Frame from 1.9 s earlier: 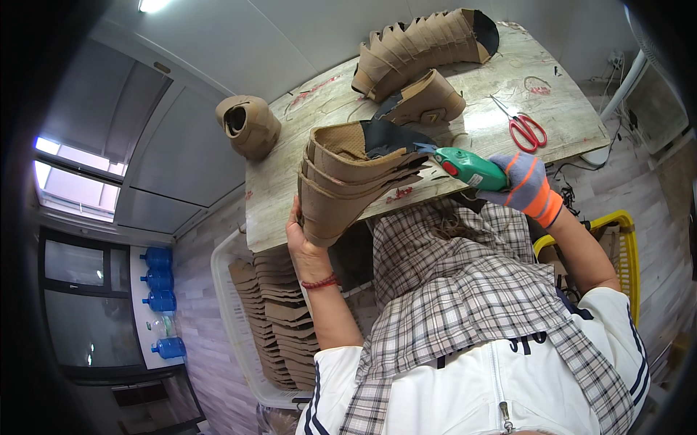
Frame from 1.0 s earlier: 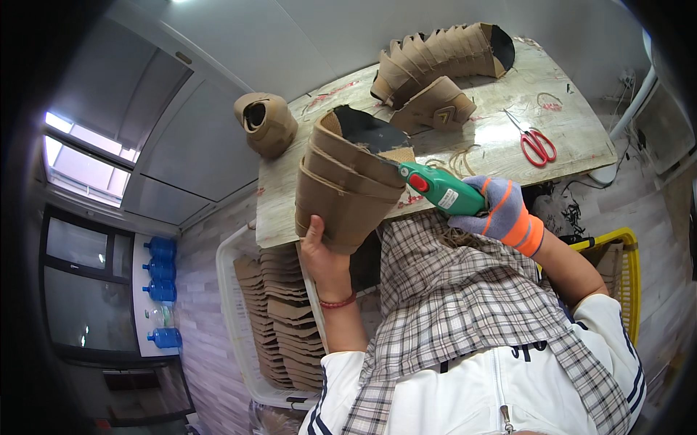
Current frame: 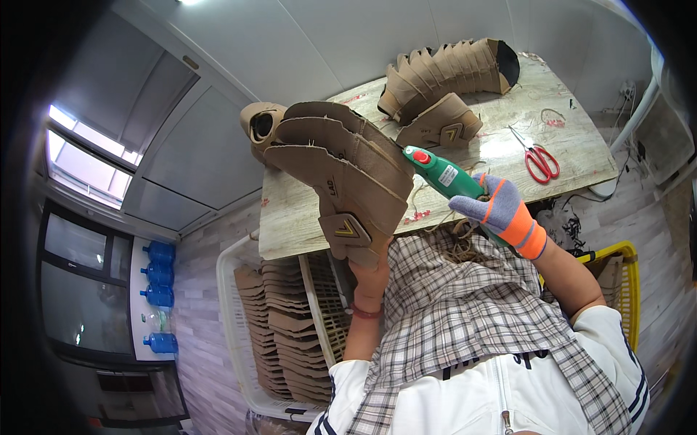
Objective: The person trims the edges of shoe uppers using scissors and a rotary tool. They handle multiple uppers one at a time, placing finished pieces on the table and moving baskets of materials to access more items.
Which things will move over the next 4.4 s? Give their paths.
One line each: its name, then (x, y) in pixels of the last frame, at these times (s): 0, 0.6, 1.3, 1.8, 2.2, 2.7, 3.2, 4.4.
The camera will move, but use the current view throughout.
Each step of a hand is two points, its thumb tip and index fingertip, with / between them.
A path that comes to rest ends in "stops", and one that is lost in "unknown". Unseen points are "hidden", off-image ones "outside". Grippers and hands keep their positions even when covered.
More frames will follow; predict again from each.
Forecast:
green electric cutter: (448, 176) (448, 164) (487, 152) (464, 148) (464, 152) (474, 134) (490, 156) (469, 195)
tan shoe upper: (348, 117) (355, 116) (334, 115) (338, 107) (343, 95) stops
tan shoe upper: (348, 141) (354, 140) (318, 85) (361, 102) (381, 106) (375, 67) (349, 135) (365, 158)
tan shoe upper: (351, 198) (363, 204) (304, 96) (349, 142) (369, 147) (377, 134) (330, 178) (348, 194)
left hand: (389, 240)/(381, 230) (391, 254)/(385, 241) (326, 119)/(317, 127) (341, 159)/(322, 138) (372, 166)/(357, 145) (409, 190)/(405, 179) (289, 175)/(297, 157) (300, 189)/(312, 174)
right hand: (451, 205)/(460, 193) (451, 185)/(461, 189) (488, 174)/(497, 167) (466, 177)/(474, 156) (467, 181)/(475, 159) (479, 158)/(481, 157) (493, 184)/(502, 161) (477, 224)/(482, 190)

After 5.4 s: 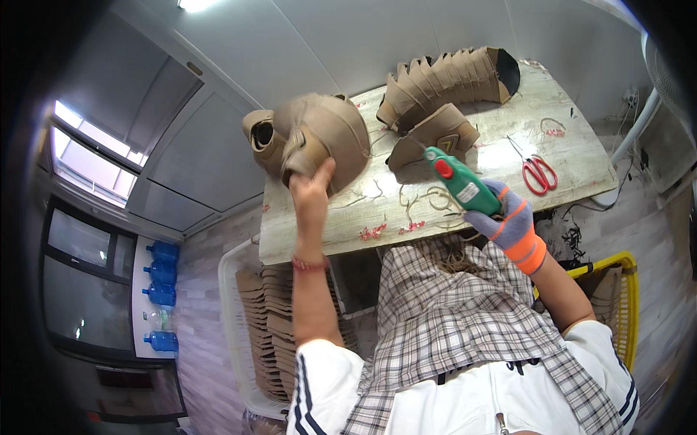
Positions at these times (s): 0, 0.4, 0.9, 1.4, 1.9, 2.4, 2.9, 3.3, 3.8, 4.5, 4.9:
green electric cutter: (465, 186) (479, 174) (454, 179) (464, 166) (468, 159) (472, 192) (469, 200) (464, 203) (449, 199) (506, 156) (540, 151)
tan shoe upper: (343, 130) (311, 75) (337, 97) stops
tan shoe upper: (318, 144) (290, 76) (363, 143) (378, 135) (388, 146) (339, 182) (354, 183) (362, 186) (353, 179) (311, 63) (295, 192)
left hand: (330, 157)/(320, 146) (314, 86)/(305, 99) (353, 158)/(344, 137) (399, 180)/(396, 172) (390, 213)/(400, 200) (291, 181)/(300, 171) (308, 185)/(316, 176) (318, 182)/(328, 171) (316, 184)/(322, 164) (341, 62)/(330, 65) (460, 144)/(469, 148)
right hand: (464, 220)/(474, 185) (479, 203)/(488, 178) (456, 207)/(464, 183) (466, 194)/(471, 181) (476, 180)/(478, 182) (476, 220)/(485, 187) (474, 228)/(481, 195) (468, 232)/(476, 198) (453, 232)/(462, 194) (505, 183)/(511, 166) (535, 170)/(538, 163)

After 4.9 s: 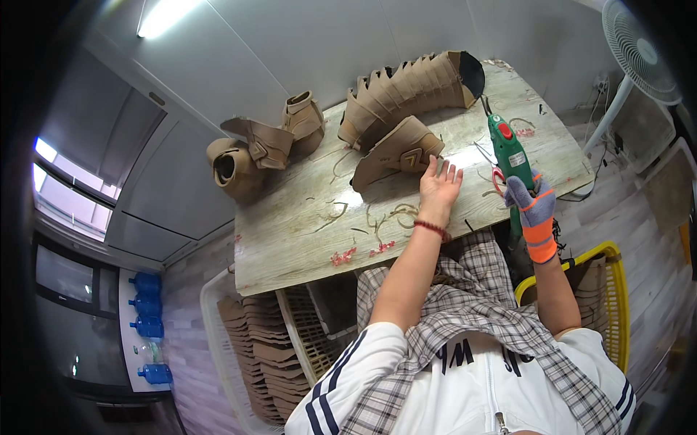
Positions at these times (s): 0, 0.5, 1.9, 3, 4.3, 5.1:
green electric cutter: (512, 158) (474, 182) (441, 200) (462, 199) (449, 201) (480, 183)
tan shoe upper: (400, 151) (366, 174) (371, 180) (335, 188) (329, 157) (273, 152)
left hand: (429, 155)/(438, 158) (370, 178)/(366, 171) (381, 211)/(375, 198) (283, 192)/(290, 182) (307, 165)/(310, 149) (375, 129)/(367, 122)
right hand: (507, 178)/(510, 170) (474, 204)/(483, 192) (444, 224)/(450, 210) (468, 223)/(477, 195) (450, 231)/(461, 200) (476, 206)/(486, 189)

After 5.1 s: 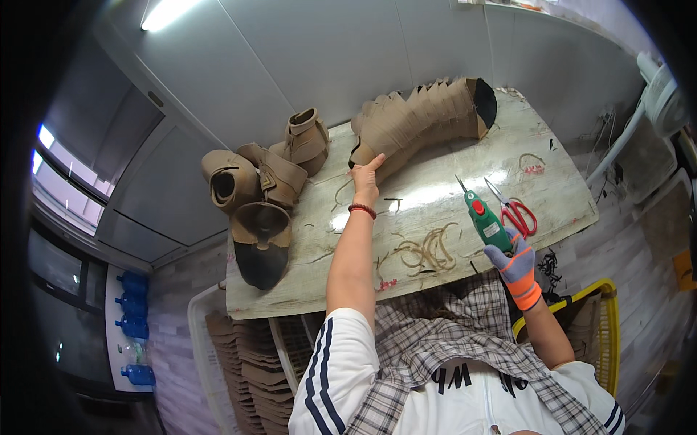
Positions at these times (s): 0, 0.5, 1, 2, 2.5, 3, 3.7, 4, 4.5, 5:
green electric cutter: (489, 225) (475, 226) (459, 238) (471, 258) (466, 264) (460, 248) (461, 227) (469, 220) (490, 194) (482, 206)
nested tan shoe uppers: (405, 120) (379, 157) (330, 207) stops
tan shoe upper: (383, 133) (355, 170) (299, 188) (363, 200) (383, 201) (390, 194) (385, 158) (383, 139) (406, 122) (322, 124)
tan shoe upper: (368, 147) (334, 192) (279, 236) (343, 258) (366, 257) (382, 263) (372, 221) (380, 217) (380, 186) (291, 132)
small bunch of tan shoe uppers: (433, 109) (430, 139) stops
left hand: (382, 156)/(373, 147) (331, 194)/(327, 189) (271, 227)/(264, 218) (287, 235)/(298, 226) (309, 227)/(323, 215) (348, 252)/(340, 224) (389, 261)/(389, 253) (399, 268)/(398, 260) (375, 240)/(382, 226) (306, 148)/(302, 141)
right hand: (484, 249)/(494, 231) (473, 249)/(484, 231) (460, 266)/(473, 240) (475, 284)/(486, 250) (468, 292)/(479, 257) (458, 281)/(470, 244) (461, 256)/(468, 238) (472, 245)/(473, 236) (491, 213)/(490, 216) (481, 229)/(483, 222)

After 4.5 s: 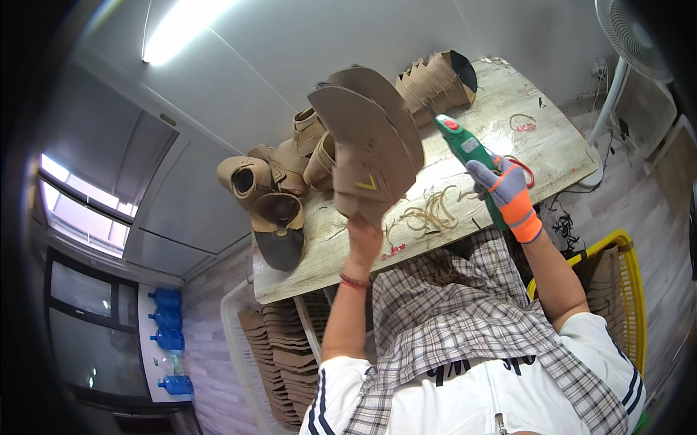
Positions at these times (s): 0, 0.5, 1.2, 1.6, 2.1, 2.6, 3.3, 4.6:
green electric cutter: (468, 148) (464, 161) (446, 182) (455, 167) (480, 155) (461, 197) (454, 204) (492, 159)
tan shoe upper: (381, 100) (310, 115) (312, 129) stops
tan shoe upper: (363, 154) (283, 122) (367, 155) (371, 146) (361, 183) (343, 191) (358, 185) (296, 102)
left hand: (376, 210)/(379, 196) (302, 137)/(298, 133) (368, 186)/(360, 169) (396, 204)/(398, 196) (327, 188)/(334, 173) (297, 196)/(304, 187) (317, 181)/(326, 170) (284, 104)/(272, 94)
right hand: (471, 164)/(474, 170) (465, 182)/(470, 177) (449, 210)/(457, 189) (459, 190)/(461, 185) (483, 177)/(485, 171) (469, 223)/(474, 188) (463, 231)/(466, 196) (491, 182)/(494, 170)

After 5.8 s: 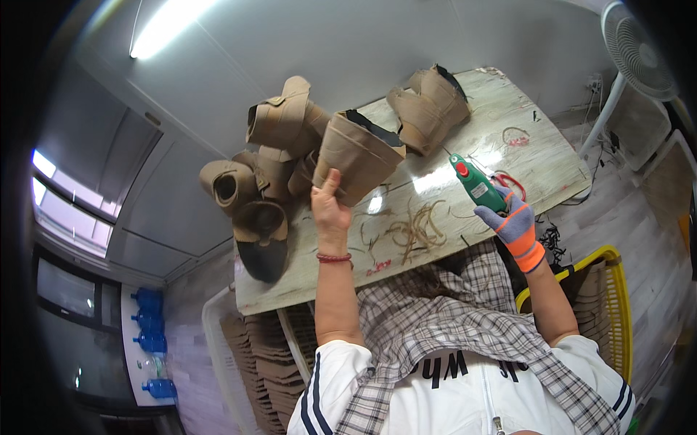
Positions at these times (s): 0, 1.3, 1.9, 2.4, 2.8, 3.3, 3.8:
green electric cutter: (478, 186) (450, 236) (432, 229) (435, 213) (441, 200) (464, 180) (477, 181)
small bunch of tan shoe uppers: (357, 156) (350, 218) (349, 207) (346, 193) (353, 185) (363, 190) (243, 125)
left hand: (335, 171)/(336, 159) (295, 216)/(306, 206) (325, 246)/(320, 219) (366, 244)/(364, 241) (376, 250)/(378, 241) (364, 263)/(367, 249) (239, 143)/(230, 134)
right hand: (477, 210)/(490, 189) (458, 260)/(465, 227) (435, 263)/(443, 226) (437, 243)/(444, 218) (446, 228)/(448, 218) (468, 202)/(471, 205) (480, 200)/(481, 204)

